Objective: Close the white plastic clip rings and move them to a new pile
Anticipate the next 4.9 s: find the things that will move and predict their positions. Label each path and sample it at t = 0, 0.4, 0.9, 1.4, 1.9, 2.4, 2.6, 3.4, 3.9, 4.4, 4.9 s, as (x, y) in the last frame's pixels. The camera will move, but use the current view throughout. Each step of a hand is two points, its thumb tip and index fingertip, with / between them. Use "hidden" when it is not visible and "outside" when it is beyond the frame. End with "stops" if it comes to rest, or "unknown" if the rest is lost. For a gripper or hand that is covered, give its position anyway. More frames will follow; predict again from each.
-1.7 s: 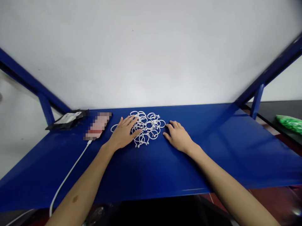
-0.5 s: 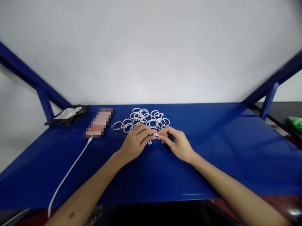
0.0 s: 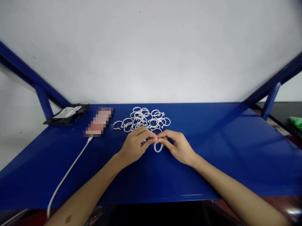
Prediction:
white plastic clip ring: (158, 146) (159, 139) (160, 144) (170, 129) (188, 124) stops
white plastic clip ring: hidden hidden hidden hidden hidden (155, 133) (154, 138) (159, 141) (187, 123) stops
white plastic clip ring: hidden hidden hidden hidden hidden hidden (165, 124) (165, 124) (165, 124) (163, 131) (156, 141)
left hand: (158, 138)/(156, 139) (157, 135)/(153, 137) (158, 135)/(153, 137) (153, 133)/(151, 133) (154, 136)/(154, 138) (157, 139)/(156, 129) (157, 140)/(156, 139) (157, 139)/(154, 135) (152, 133)/(153, 133) (154, 136)/(155, 132) (154, 133)/(153, 132)
right hand: (159, 139)/(157, 139) (162, 137)/(159, 134) (160, 139)/(158, 139) (171, 125)/(166, 124) (171, 123)/(165, 120) (160, 136)/(159, 136) (155, 146)/(155, 143) (160, 140)/(156, 140) (185, 118)/(184, 116) (165, 134)/(165, 134) (155, 151)/(156, 137)

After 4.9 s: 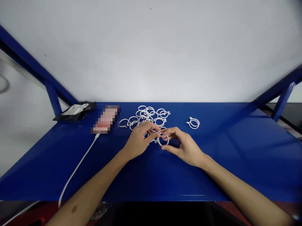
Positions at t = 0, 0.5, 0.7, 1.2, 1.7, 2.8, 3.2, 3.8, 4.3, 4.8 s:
white plastic clip ring: (163, 139) (164, 143) (165, 146) (178, 125) (188, 124) (191, 124) stops
white plastic clip ring: hidden hidden hidden hidden hidden (159, 138) (161, 141) (167, 134) (167, 132) (166, 138)
white plastic clip ring: hidden hidden hidden hidden hidden (154, 144) (155, 145) (160, 148) stops
left hand: (161, 132)/(160, 131) (163, 134)/(160, 136) (165, 138)/(162, 134) (154, 129)/(157, 127) (158, 143)/(159, 141) (163, 136)/(159, 136) (166, 139)/(161, 138) (157, 136)/(160, 134) (152, 127)/(153, 127) (160, 133)/(161, 131)
right hand: (162, 150)/(163, 136) (163, 140)/(162, 136) (165, 141)/(163, 143) (179, 122)/(178, 121) (179, 122)/(179, 117) (157, 152)/(161, 142) (159, 148)/(162, 144) (162, 138)/(167, 141) (166, 130)/(167, 136) (164, 134)/(161, 139)

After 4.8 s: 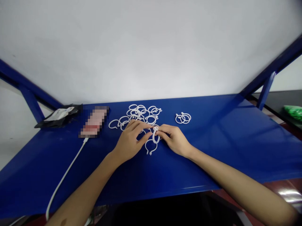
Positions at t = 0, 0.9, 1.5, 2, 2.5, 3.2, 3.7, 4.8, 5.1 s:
white plastic clip ring: (156, 135) (158, 144) (160, 144) (160, 146) (184, 118) (182, 117) (182, 117) (182, 117) hidden
white plastic clip ring: hidden (156, 129) (156, 129) (156, 129) (156, 129) (158, 134) (157, 144) (158, 143) (178, 117)
left hand: (150, 131)/(151, 128) (157, 141)/(152, 138) (156, 138)/(153, 140) (156, 137)/(150, 136) (153, 134)/(154, 132) (153, 133)/(152, 127) (155, 137)/(151, 139) (154, 136)/(152, 137) (141, 132)/(150, 131)
right hand: (156, 132)/(153, 136) (155, 138)/(157, 140) (157, 138)/(157, 142) (157, 142)/(154, 145) (183, 110)/(178, 109) (158, 129)/(157, 130) (156, 138)/(155, 141) (157, 137)/(154, 138) (180, 112)/(175, 109)

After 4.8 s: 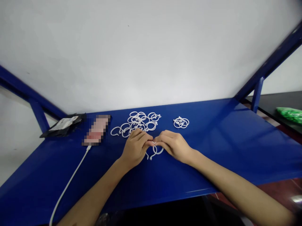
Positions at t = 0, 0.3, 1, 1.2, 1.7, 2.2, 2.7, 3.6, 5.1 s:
white plastic clip ring: (151, 151) (151, 151) (151, 151) (151, 151) (151, 151) (151, 151) (149, 150) (154, 142) (159, 147)
white plastic clip ring: (158, 148) (176, 122) (171, 126) stops
white plastic clip ring: hidden (142, 143) (147, 139) (154, 145) (158, 151) (159, 148) (174, 120) (178, 121) (178, 121)
left hand: (153, 141)/(152, 143) (141, 139)/(150, 137) (147, 137)/(150, 131) (152, 141)/(152, 137) (152, 143)/(150, 146) (153, 141)/(151, 144) (153, 157)/(154, 154) (150, 142)/(159, 140) (150, 139)/(152, 146)
right hand: (157, 143)/(154, 144) (177, 117)/(173, 115) (154, 143)/(152, 137) (157, 139)/(154, 140) (156, 146)/(153, 148) (157, 143)/(153, 146) (175, 116)/(172, 113) (157, 139)/(153, 135) (157, 141)/(154, 143)

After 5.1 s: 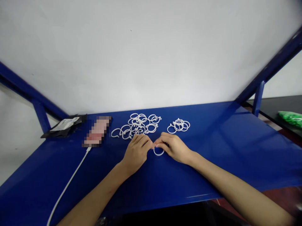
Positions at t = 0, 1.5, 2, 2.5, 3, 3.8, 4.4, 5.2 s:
white plastic clip ring: (151, 128) (156, 131) (155, 132) (152, 137) (154, 137) (152, 137) (150, 141) (156, 145)
left hand: (150, 142)/(152, 148) (149, 136)/(152, 133) (148, 137)/(148, 135) (149, 137)/(149, 135) (152, 139)/(149, 135) (154, 140)/(156, 130) (159, 145)/(149, 138) (154, 138)/(152, 136)
right hand: (157, 143)/(154, 146) (160, 131)/(158, 131) (160, 131)/(158, 130) (157, 138)/(154, 139) (159, 138)/(156, 137) (160, 138)/(154, 138) (155, 140)/(157, 140) (156, 139)/(153, 139)

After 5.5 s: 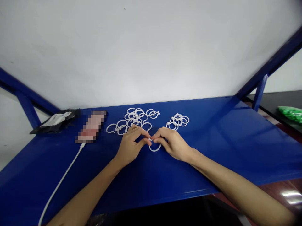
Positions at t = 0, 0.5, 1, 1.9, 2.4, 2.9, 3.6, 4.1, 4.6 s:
white plastic clip ring: (155, 145) (160, 130) (171, 124) hidden hidden hidden hidden hidden hidden
white plastic clip ring: (147, 127) (147, 127) (151, 127) (156, 140) (155, 142) (177, 118) hidden hidden hidden
pair of white plastic clip rings: (152, 114) (152, 114) (152, 114) (152, 114) (152, 114) (152, 114) (155, 118) (151, 132) (150, 135)
left hand: (152, 135)/(148, 141) (147, 131)/(146, 130) (147, 134)/(151, 132) (150, 137)/(154, 135) (149, 134)/(150, 132) (149, 128)/(149, 123) (156, 121)/(159, 119) (151, 132)/(154, 128) (150, 131)/(151, 128)
right hand: (155, 138)/(152, 142) (161, 125)/(156, 126) (169, 118)/(165, 114) (155, 135)/(152, 136) (154, 138)/(151, 139) (176, 115)/(174, 113) (163, 125)/(161, 117) (158, 133)/(156, 131) (156, 134)/(152, 127)

